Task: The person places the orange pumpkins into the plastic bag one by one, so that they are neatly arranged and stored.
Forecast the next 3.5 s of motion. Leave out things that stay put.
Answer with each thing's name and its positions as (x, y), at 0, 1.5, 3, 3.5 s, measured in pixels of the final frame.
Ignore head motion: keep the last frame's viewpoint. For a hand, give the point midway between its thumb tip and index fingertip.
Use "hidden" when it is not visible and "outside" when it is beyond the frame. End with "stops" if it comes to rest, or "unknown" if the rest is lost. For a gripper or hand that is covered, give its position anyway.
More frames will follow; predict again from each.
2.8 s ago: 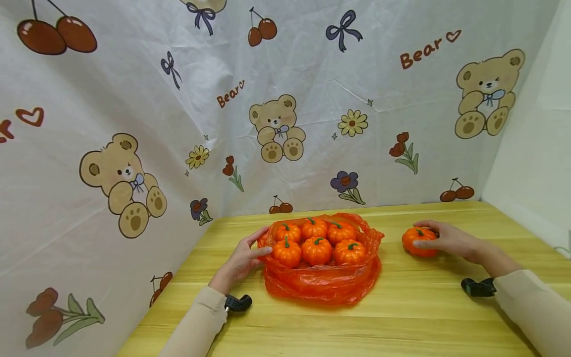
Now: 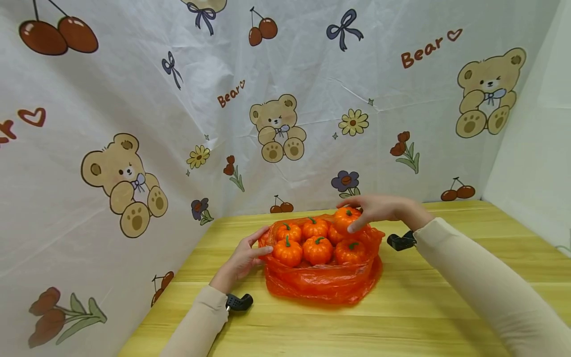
small orange pumpkin: (348, 220) (316, 258) (327, 274) (328, 274)
right hand: (347, 220) (318, 262) (329, 268) (346, 254)

